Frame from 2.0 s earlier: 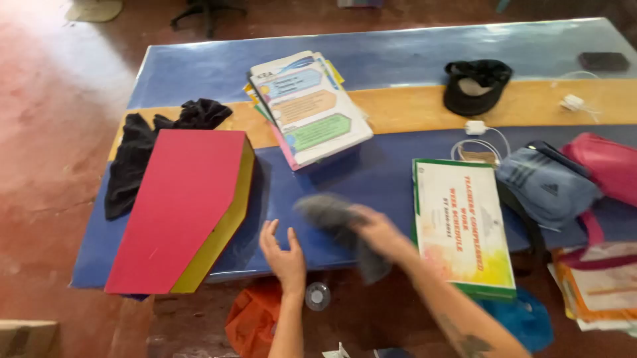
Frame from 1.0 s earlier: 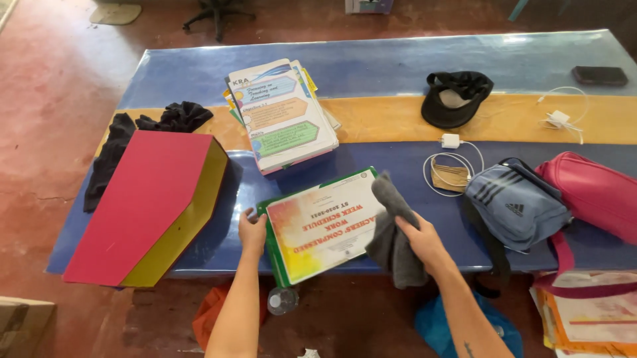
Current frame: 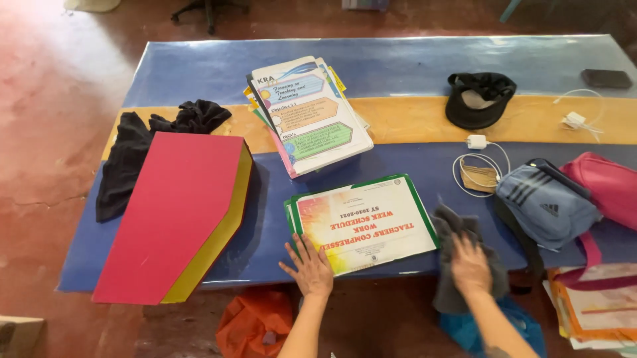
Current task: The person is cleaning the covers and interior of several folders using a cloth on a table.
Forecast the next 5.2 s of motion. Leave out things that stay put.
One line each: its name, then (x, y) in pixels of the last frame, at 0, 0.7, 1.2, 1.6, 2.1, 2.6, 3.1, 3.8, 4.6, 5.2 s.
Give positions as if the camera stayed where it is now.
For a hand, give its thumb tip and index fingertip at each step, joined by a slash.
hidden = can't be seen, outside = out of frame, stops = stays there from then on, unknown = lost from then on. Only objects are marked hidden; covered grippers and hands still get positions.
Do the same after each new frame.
dark gray cleaning cloth: (466, 259) (357, 233) (382, 216) (384, 175) (505, 263) (398, 212) (516, 250) (373, 191) (326, 223) (421, 212)
green folder with Teachers' Work Week Schedule cover: (360, 225) (360, 225) (315, 228) (313, 223) (313, 223) (319, 225) (351, 223) (357, 219) (363, 217) (363, 217)
left hand: (322, 249)/(302, 235) (350, 281)/(327, 247) (319, 269)/(295, 234) (358, 241)/(344, 213) (354, 237)/(334, 213) (268, 244)/(244, 237) (300, 255)/(283, 245) (295, 255)/(282, 246) (335, 272)/(323, 249) (346, 263)/(324, 240)
right hand: (455, 252)/(454, 233) (331, 262)/(340, 227) (379, 222)/(382, 211) (357, 175)/(367, 160) (505, 276)/(509, 280) (377, 213)/(383, 203) (514, 265)/(518, 273) (353, 202)/(363, 182) (315, 245)/(318, 221) (409, 218)/(418, 199)

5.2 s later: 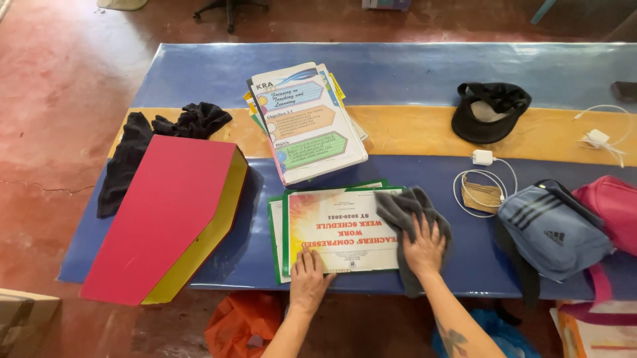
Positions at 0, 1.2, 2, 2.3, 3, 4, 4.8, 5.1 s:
dark gray cleaning cloth: (415, 227) (452, 273) (503, 290) (363, 241) (339, 233) (490, 341) (440, 251) (362, 261)
green folder with Teachers' Work Week Schedule cover: (350, 232) (376, 268) (360, 242) (369, 238) (369, 238) (369, 238) (335, 238) (347, 241)
left hand: (335, 274)/(313, 250) (328, 288)/(322, 286) (319, 247)/(322, 230) (328, 250)/(313, 231) (325, 262)/(320, 260) (354, 309)/(336, 253) (289, 273)/(290, 264) (296, 288)/(296, 271)
right hand: (402, 233)/(414, 213) (436, 276)/(426, 283) (507, 279)/(511, 275) (339, 256)/(361, 226) (325, 244)/(322, 222) outside/(485, 345) (447, 271)/(468, 240) (370, 241)/(366, 236)

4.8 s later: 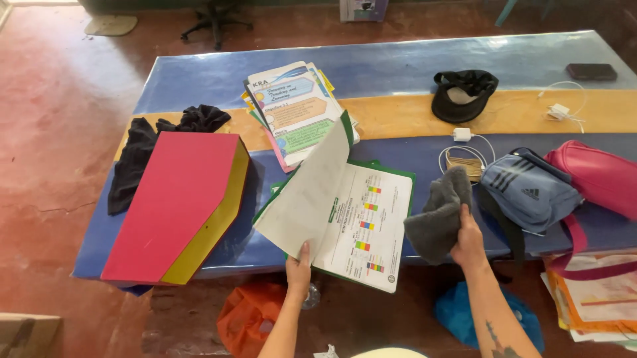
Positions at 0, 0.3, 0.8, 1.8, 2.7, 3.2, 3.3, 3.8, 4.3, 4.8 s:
dark gray cleaning cloth: (440, 217) (371, 228) (360, 250) (384, 203) (444, 284) (477, 284) (467, 282) (448, 274) (475, 261) (408, 251)
green folder with Teachers' Work Week Schedule cover: (343, 214) (354, 218) (346, 224) (346, 232) stops
left hand: (305, 244)/(304, 239) (312, 261)/(310, 247) (338, 270)/(333, 265) (375, 238)/(355, 213) (376, 237)/(360, 213) (432, 277)/(417, 237) (431, 276)/(416, 238) (425, 275)/(426, 241) (401, 243)/(419, 229) (362, 233)/(370, 217)
right hand: (448, 235)/(464, 203) (378, 208)/(373, 207) (343, 262)/(342, 245) (374, 209)/(374, 193) (444, 297)/(434, 274) (496, 282)/(491, 275) (486, 279)/(479, 270) (459, 274)/(456, 265) (494, 257)/(490, 250) (376, 259)/(385, 232)

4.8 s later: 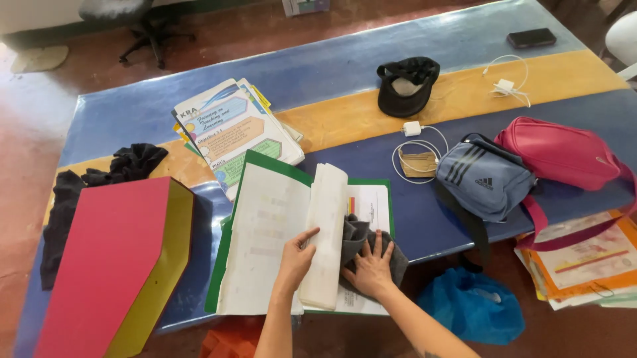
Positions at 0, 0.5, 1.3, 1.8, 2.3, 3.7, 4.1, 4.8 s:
dark gray cleaning cloth: (370, 254) (403, 280) (377, 197) (399, 273) (354, 250) (349, 233) (346, 199) (339, 273)
left hand: (311, 249)/(320, 229) (340, 249)/(346, 228) (349, 225)/(342, 205) (348, 228)/(341, 210) (316, 221)/(315, 211) (332, 248)/(321, 233) (334, 247)/(314, 228) (236, 238)/(207, 225)
right hand: (338, 268)/(346, 237) (414, 299)/(408, 275) (359, 193)/(366, 174) (415, 281)/(400, 265) (326, 253)/(332, 223) (327, 233)/(332, 214) (323, 203)/(328, 183) (327, 259)/(326, 245)

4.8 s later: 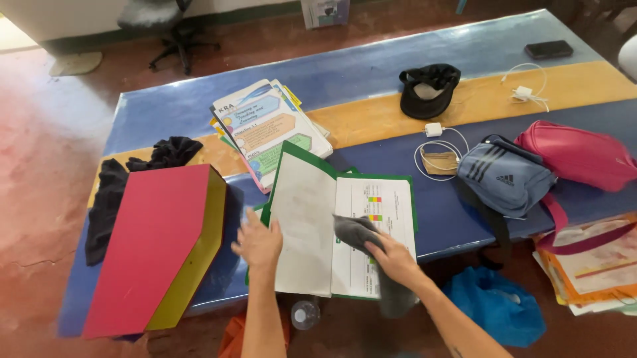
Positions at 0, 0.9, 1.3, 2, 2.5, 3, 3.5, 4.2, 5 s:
dark gray cleaning cloth: (376, 259) (418, 244) (388, 190) (386, 224) (510, 291) (428, 221) (362, 218) (401, 224) (375, 208)
green folder with Teachers' Work Week Schedule cover: (335, 231) (382, 232) (382, 232) (382, 232) (382, 232) (370, 236) (361, 229) (354, 233) (358, 227)
left hand: (276, 223)/(250, 210) (356, 237)/(339, 219) (360, 238)/(347, 219) (353, 224)/(343, 211) (333, 259)/(311, 261) (333, 255)/(318, 245) (318, 236)/(309, 237) (301, 224)/(290, 227) (308, 220)/(288, 225)
right hand: (365, 244)/(363, 232) (414, 234)/(421, 218) (366, 200)/(371, 181) (368, 239)/(372, 212) (509, 288)/(518, 280) (429, 223)/(433, 212) (356, 242)/(355, 219) (387, 235)/(390, 222) (362, 228)/(364, 205)

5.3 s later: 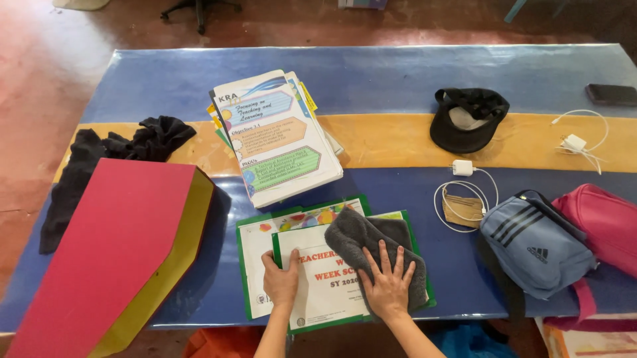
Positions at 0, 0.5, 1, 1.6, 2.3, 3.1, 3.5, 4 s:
dark gray cleaning cloth: (374, 257) (284, 243) (414, 209) (384, 235) (447, 297) (391, 245) (281, 261) (423, 242)
green folder with Teachers' Work Week Schedule cover: (351, 271) (345, 263) (333, 279) (354, 277) (370, 281) (379, 291) (375, 283) (363, 283)
left hand: (295, 251)/(276, 256) (286, 265)/(293, 258) (284, 271)/(280, 258) (284, 269)/(284, 250) (320, 270)/(329, 272) (286, 278)/(319, 273) (302, 288)/(309, 288) (311, 284)/(308, 288)
right hand: (359, 273)/(364, 248) (268, 261)/(268, 230) (419, 210)/(425, 203) (393, 250)/(385, 235) (456, 298)/(454, 285) (362, 248)/(377, 226) (279, 260)/(279, 244) (395, 243)/(408, 224)

